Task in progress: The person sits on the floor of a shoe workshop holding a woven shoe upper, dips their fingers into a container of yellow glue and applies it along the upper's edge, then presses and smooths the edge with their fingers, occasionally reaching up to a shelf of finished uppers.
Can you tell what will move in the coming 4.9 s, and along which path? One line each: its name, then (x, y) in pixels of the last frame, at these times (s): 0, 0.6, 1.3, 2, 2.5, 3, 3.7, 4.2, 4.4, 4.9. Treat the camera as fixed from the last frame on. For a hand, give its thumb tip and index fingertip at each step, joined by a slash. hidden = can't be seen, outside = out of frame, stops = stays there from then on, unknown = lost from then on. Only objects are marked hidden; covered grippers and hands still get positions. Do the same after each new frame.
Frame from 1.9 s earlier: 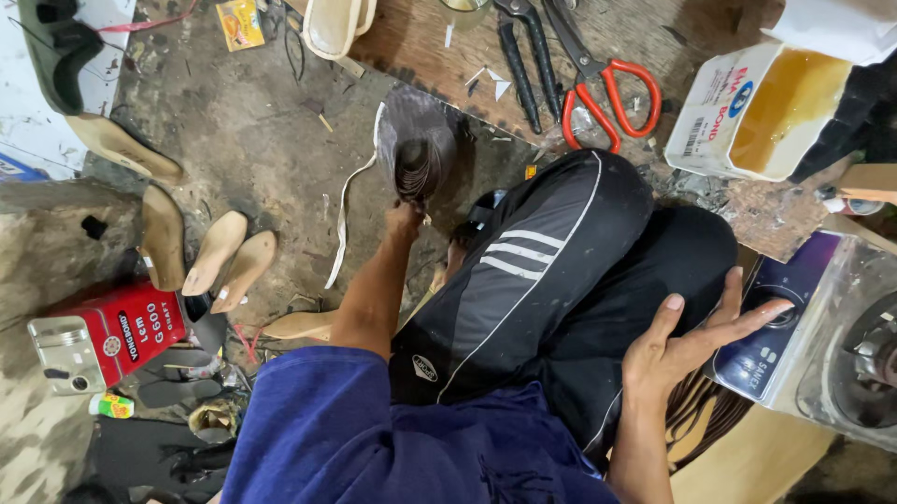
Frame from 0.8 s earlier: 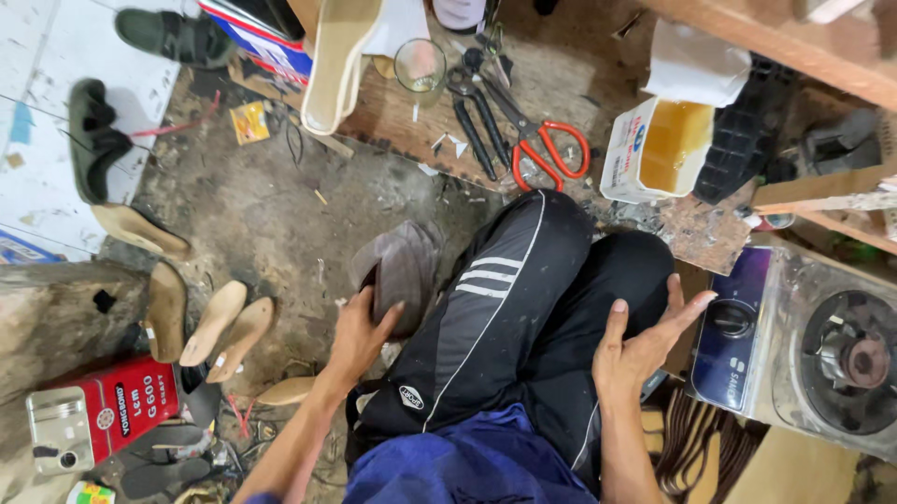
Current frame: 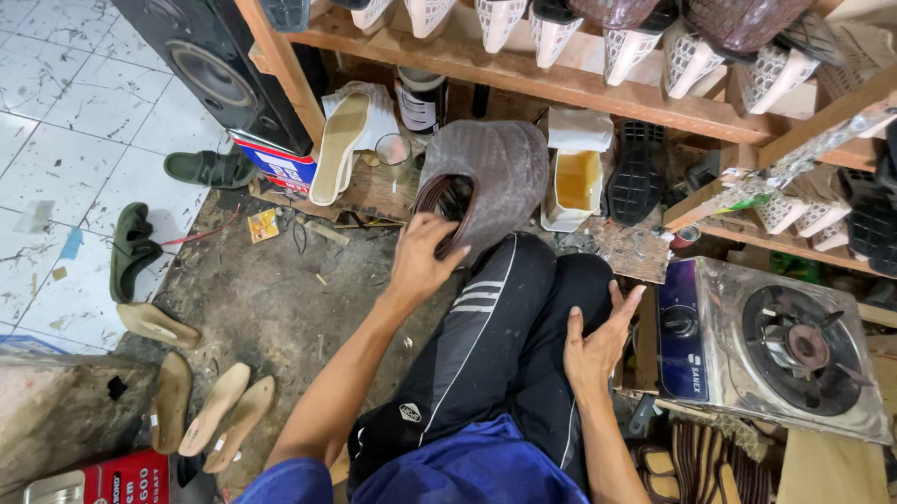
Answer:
stack of brown woven shoe uppers: (481, 182) (480, 213) stops
clear drinking glass: (394, 155) (403, 155) (458, 204) hidden hidden hidden (711, 407) (716, 247) (714, 241) (707, 225)
left hand: (465, 252)/(454, 225) (429, 180)/(386, 145) (468, 214)/(447, 171) unknown
right hand: (575, 311)/(646, 286) (582, 308)/(654, 282) (589, 342)/(661, 317) (592, 371)/(643, 345) (590, 358)/(648, 331) (604, 324)/(676, 295) (638, 418)/(769, 419) (642, 432)/(723, 424) (648, 444)/(727, 435) (650, 455)/(723, 443)

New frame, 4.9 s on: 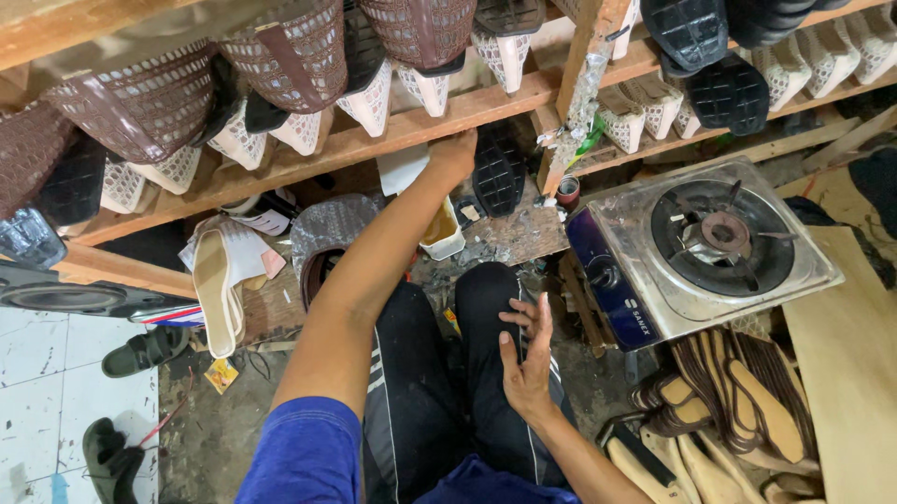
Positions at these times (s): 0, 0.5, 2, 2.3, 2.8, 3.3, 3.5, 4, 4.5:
brown woven shoe upper: hidden hidden (308, 284) (373, 315) (406, 315) (457, 328) (447, 382) (364, 361) (293, 316)
left hand: (468, 147)/(477, 110) (392, 289)/(367, 262) (243, 362)/(226, 330) (271, 364)/(289, 328) (342, 368)/(360, 329) (344, 357)/(389, 327) (438, 413)/(472, 380) (386, 354)/(385, 342) (352, 342)/(354, 314)
right hand: (505, 334)/(546, 294) (507, 323)/(548, 281) (474, 301)/(510, 245) (429, 301)/(479, 217) (465, 302)/(519, 224) (480, 268)/(543, 165) (430, 286)/(444, 167) (457, 211)/(427, 192) (444, 247)/(415, 247)

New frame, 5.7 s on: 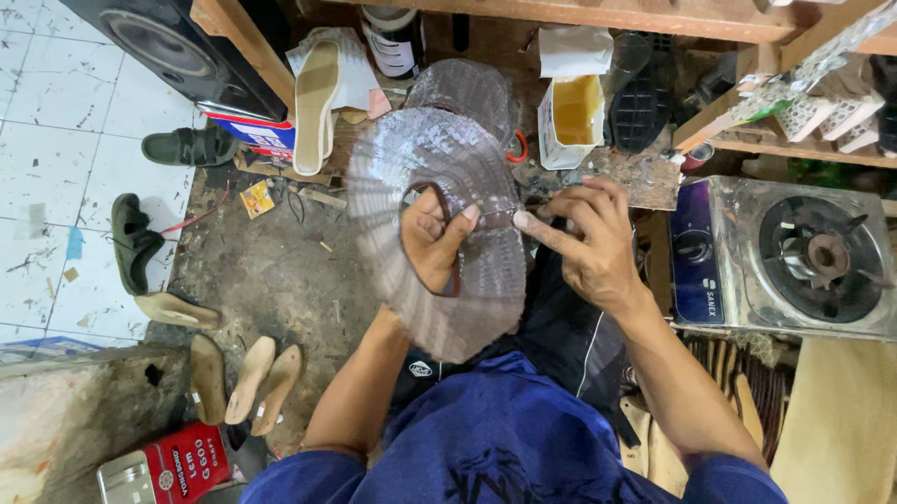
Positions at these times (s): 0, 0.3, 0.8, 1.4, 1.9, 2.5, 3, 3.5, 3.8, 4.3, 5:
brown woven shoe upper: (437, 231) (477, 262) (460, 294) (463, 286) (464, 269) (459, 233) (467, 235) (459, 230) (467, 243) (454, 241) (423, 264)
left hand: (474, 208)/(475, 182) (466, 207)/(466, 184) (459, 226)/(467, 213) (476, 202)/(472, 190) (452, 197)/(447, 183) (439, 179)/(432, 162) (496, 240)/(508, 221) (484, 244)/(470, 240) (494, 255)/(495, 217) (485, 242)/(490, 199) (464, 241)/(460, 215)
right hand: (563, 232)/(519, 214) (582, 212)/(542, 190) (601, 151)/(581, 131) (547, 241)/(515, 217) (542, 247)/(508, 237) (548, 244)/(510, 234) (543, 185)/(558, 135) (571, 143)/(583, 148) (569, 220)/(516, 178) (560, 257)/(512, 207) (562, 154)/(564, 131)

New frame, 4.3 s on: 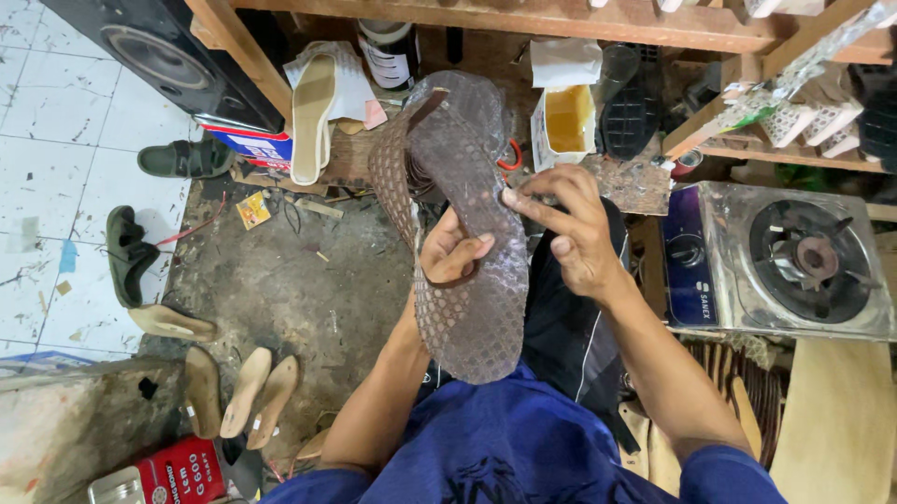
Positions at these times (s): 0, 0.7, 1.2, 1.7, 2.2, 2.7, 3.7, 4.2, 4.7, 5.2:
brown woven shoe upper: (455, 238) (425, 262) (436, 254) (420, 255) (406, 253) (408, 281) (410, 288) (411, 295) (414, 291) (418, 276)
left hand: (486, 238)/(490, 197) (465, 239)/(461, 214) (467, 233)/(475, 226) (461, 225)/(472, 215) (440, 219)/(447, 208) (461, 260)/(466, 254) (463, 260)/(475, 268) (454, 250)/(467, 240) (436, 236)/(450, 240) (465, 258)/(476, 246)
right hand: (560, 246)/(512, 202) (558, 154)/(559, 132) (566, 162)/(555, 170) (601, 232)/(506, 223) (588, 257)/(509, 234) (551, 150)/(564, 125) (650, 214)/(537, 235) (611, 246)/(523, 215) (578, 270)/(513, 232) (552, 152)/(566, 141)

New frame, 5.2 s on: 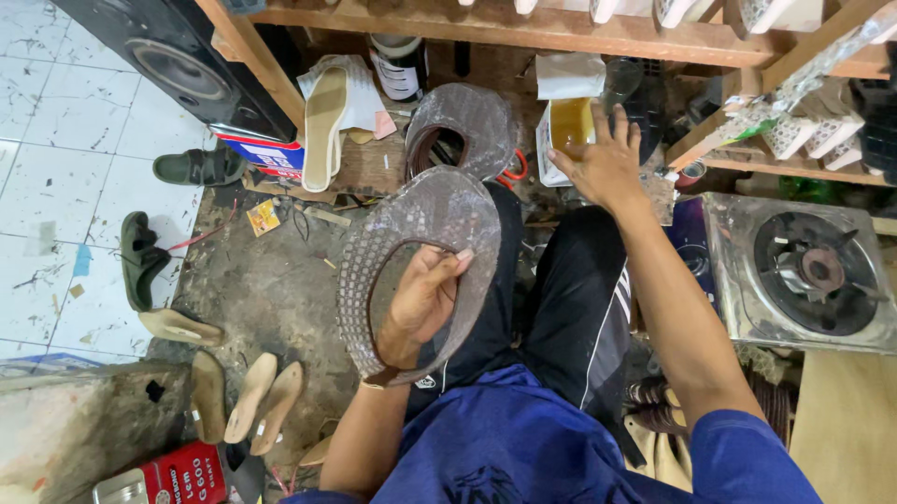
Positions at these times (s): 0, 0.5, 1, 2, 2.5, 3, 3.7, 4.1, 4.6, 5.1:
brown woven shoe upper: (421, 270) (454, 282) (450, 280) (428, 261) (430, 248) (442, 245) (444, 228) (461, 224) (441, 209) (434, 206)
left hand: (466, 253)/(477, 242) (488, 251)/(490, 271) (481, 242)/(490, 261) (479, 255)/(476, 231) (484, 241)/(477, 219) (473, 233)/(450, 235) (455, 244)/(432, 205) (473, 241)/(456, 202) (456, 225)/(438, 193) (448, 221)/(424, 183)
right hand: (553, 155)/(567, 145) (590, 226)/(524, 194) (566, 252)/(514, 209) (562, 170)/(569, 175) (584, 260)/(512, 234) (553, 278)/(503, 247) (569, 148)/(579, 154) (579, 242)/(515, 214) (542, 284)/(506, 238) (550, 290)/(508, 246)

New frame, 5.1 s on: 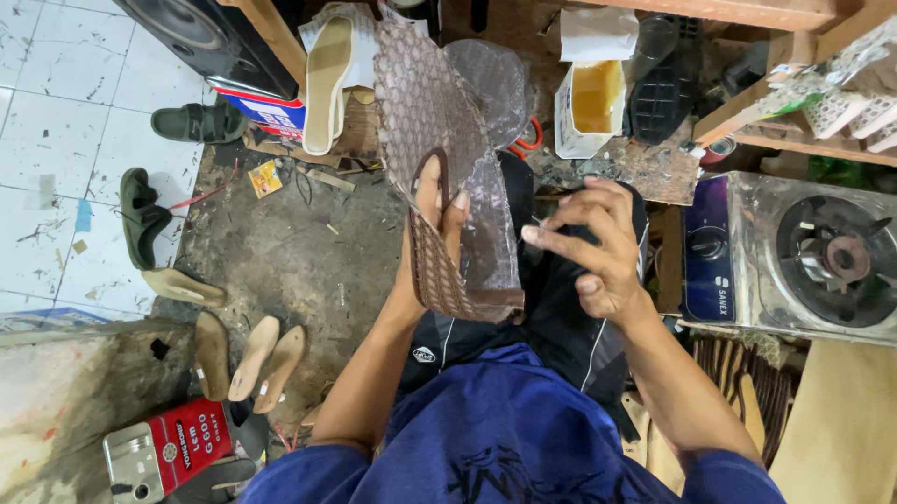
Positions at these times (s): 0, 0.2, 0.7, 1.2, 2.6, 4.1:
brown woven shoe upper: (448, 182) (466, 191) (436, 192) (805, 192) outside outside
left hand: (463, 198)/(438, 155) (477, 210)/(454, 166) (484, 194)/(443, 153) (495, 215)/(488, 172) (452, 208)/(428, 177) (427, 218)/(447, 202)
right hand: (573, 282)/(528, 230) (572, 244)/(532, 191) (517, 292)/(617, 196) (795, 299)/outside (732, 171)/(836, 157) (591, 234)/(682, 188)

